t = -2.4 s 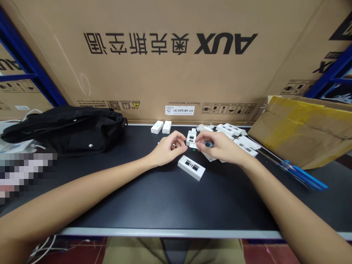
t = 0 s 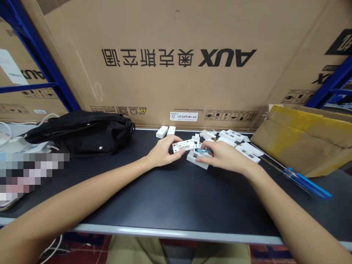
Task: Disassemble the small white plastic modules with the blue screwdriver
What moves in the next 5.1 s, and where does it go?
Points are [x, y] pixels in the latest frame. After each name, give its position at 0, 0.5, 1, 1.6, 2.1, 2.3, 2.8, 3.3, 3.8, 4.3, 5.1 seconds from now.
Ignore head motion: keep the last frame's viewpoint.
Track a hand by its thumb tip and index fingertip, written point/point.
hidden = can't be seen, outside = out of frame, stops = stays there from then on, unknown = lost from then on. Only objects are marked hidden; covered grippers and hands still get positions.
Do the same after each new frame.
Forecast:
blue screwdriver: [203, 153] [194, 159] [225, 144] [214, 140] [194, 166] [195, 164] [197, 167] [196, 170] [193, 171] [202, 161] [204, 166]
flat white back plate: [184, 146] [185, 161] [177, 152] [180, 149] stops
small white contact block: hidden hidden [215, 138] [199, 147] [188, 152] [187, 151] [189, 150] [192, 153] [191, 152] [192, 153] [195, 154]
left hand: [184, 152]/[183, 144] [188, 169]/[189, 156] [179, 148]/[177, 145] [180, 139]/[178, 144] [194, 148]/[188, 154] [193, 147]/[187, 153] [192, 148]/[186, 153] [189, 145]/[191, 161] [189, 147]/[189, 164] [190, 146]/[192, 163] [195, 146]/[191, 162]
right hand: [198, 158]/[205, 154] [190, 171]/[195, 165] [208, 144]/[222, 151] [205, 144]/[211, 152] [192, 160]/[195, 159] [191, 157]/[196, 158] [194, 156]/[198, 159] [197, 155]/[199, 161] [196, 154]/[198, 162] [197, 159]/[197, 155] [197, 157]/[198, 160]

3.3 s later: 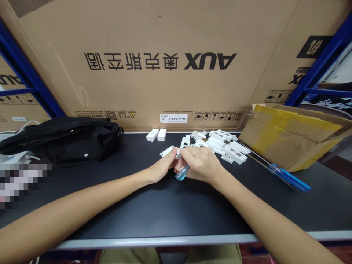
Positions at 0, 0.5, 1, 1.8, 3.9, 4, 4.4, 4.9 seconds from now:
blue screwdriver: [183, 172] [179, 173] [188, 162] [191, 168] hidden hidden hidden [213, 155]
left hand: [175, 147]/[179, 163] [175, 149]/[176, 166] [176, 148]/[180, 165] [181, 147]/[179, 164] [185, 150]/[178, 165] [185, 150]/[178, 164] [186, 150]/[178, 164] [181, 146]/[181, 162]

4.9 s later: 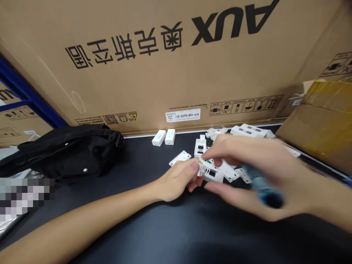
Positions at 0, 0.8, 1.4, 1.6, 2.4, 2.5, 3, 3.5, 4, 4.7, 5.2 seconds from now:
blue screwdriver: [260, 185] [246, 195] [237, 201] [235, 194] [226, 184] [226, 183] [229, 185] [228, 187] [225, 192] [219, 174] [215, 163]
white slotted module housing: [210, 172] [210, 172] [210, 172] [210, 172] [210, 172] [210, 172] [210, 172] [210, 172] [210, 172] [210, 172] [199, 167]
small white contact block: [200, 168] [204, 193] [202, 189] [201, 183] [201, 179] [200, 178] [199, 176] [201, 181] [199, 179] [189, 154] [183, 149]
left hand: [198, 162]/[199, 181] [208, 193]/[206, 200] [205, 182]/[208, 194] [202, 172]/[203, 190] [201, 166]/[197, 188] [201, 165]/[197, 188] [200, 163]/[197, 187] [202, 170]/[198, 189] [200, 165]/[200, 186] [184, 139]/[196, 161] [182, 137]/[193, 148]
right hand: [208, 184]/[204, 169] [206, 197]/[231, 190] [204, 186]/[227, 192] [202, 183]/[225, 187] [203, 181]/[220, 183] [201, 179]/[219, 182] [200, 178]/[220, 181] [204, 182]/[217, 184] [200, 181]/[218, 187] [202, 178]/[213, 177] [204, 176]/[210, 174]

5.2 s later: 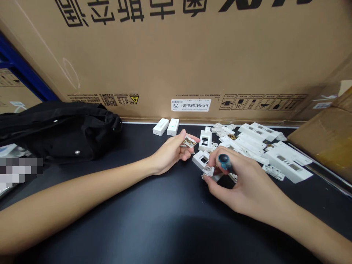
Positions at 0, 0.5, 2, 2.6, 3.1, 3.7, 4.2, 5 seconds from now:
blue screwdriver: [225, 162] [232, 174] [225, 205] [223, 200] [219, 198] [220, 197] [216, 190] [263, 144]
white slotted module housing: [207, 164] [228, 183] [234, 189] stops
small white contact block: [189, 142] [189, 141] [196, 158] [197, 154] [198, 152] [199, 152] [197, 152] [200, 161]
small white two-hole cover: [208, 172] [223, 191] [210, 195] [210, 190] [209, 188] [209, 189] [206, 190] [202, 198]
left hand: [190, 128]/[200, 143] [189, 128]/[195, 139] [198, 147]/[197, 154] [195, 148]/[206, 150] [198, 150]/[203, 147] [202, 160]/[204, 148] [199, 159]/[204, 148] [196, 163]/[207, 152]
right hand: [210, 175]/[218, 174] [226, 188]/[235, 188] [228, 203]/[222, 210] [222, 198]/[219, 206] [221, 195]/[217, 202] [222, 196]/[215, 201] [217, 193]/[212, 195] [241, 147]/[231, 155]

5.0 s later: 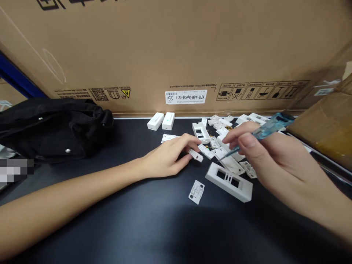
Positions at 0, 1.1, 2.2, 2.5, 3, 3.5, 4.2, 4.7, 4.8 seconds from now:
blue screwdriver: [261, 133] [239, 150] [238, 145] [235, 149] [234, 146] [233, 142] [233, 142] [230, 143] [230, 143]
tiny brass contact: hidden [197, 153] [198, 154] [197, 154] [198, 154] [198, 153] [198, 153] [196, 181] [196, 181]
left hand: [191, 156]/[202, 145] [193, 151]/[197, 148] [195, 158]/[201, 150] [196, 157]/[200, 150] [195, 156]/[200, 152] stops
right hand: [236, 138]/[226, 146] [222, 156]/[220, 152] [221, 147]/[218, 147] [218, 153]/[213, 151] [218, 150]/[213, 150] [219, 144]/[215, 146] [219, 143]/[217, 145] [216, 143]/[216, 150] [214, 144]/[215, 151]

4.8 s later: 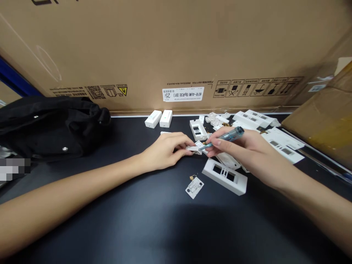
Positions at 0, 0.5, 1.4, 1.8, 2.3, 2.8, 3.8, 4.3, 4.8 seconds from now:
blue screwdriver: [225, 138] [236, 132] [223, 164] [224, 154] [226, 165] [227, 146] [243, 154] [268, 128] [228, 137]
small white contact block: [194, 150] [195, 145] [191, 153] [189, 153] [188, 151] [186, 149] [188, 150] [188, 143] [189, 152]
small white two-hole cover: [194, 187] [194, 187] [195, 182] [196, 173] [197, 194] stops
left hand: [192, 152]/[195, 149] [193, 149]/[202, 139] [189, 158]/[197, 151] [190, 161]/[191, 152] [193, 156]/[191, 152] [185, 150]/[186, 150] [182, 145]/[184, 150] [193, 151]/[190, 142] [192, 157]/[193, 154]
right hand: [210, 139]/[211, 147] [219, 133]/[218, 137] [212, 172]/[207, 170] [212, 162]/[210, 162] [212, 175]/[208, 173] [213, 150]/[211, 150] [222, 157]/[220, 154] [243, 131]/[243, 131] [231, 141]/[218, 141]

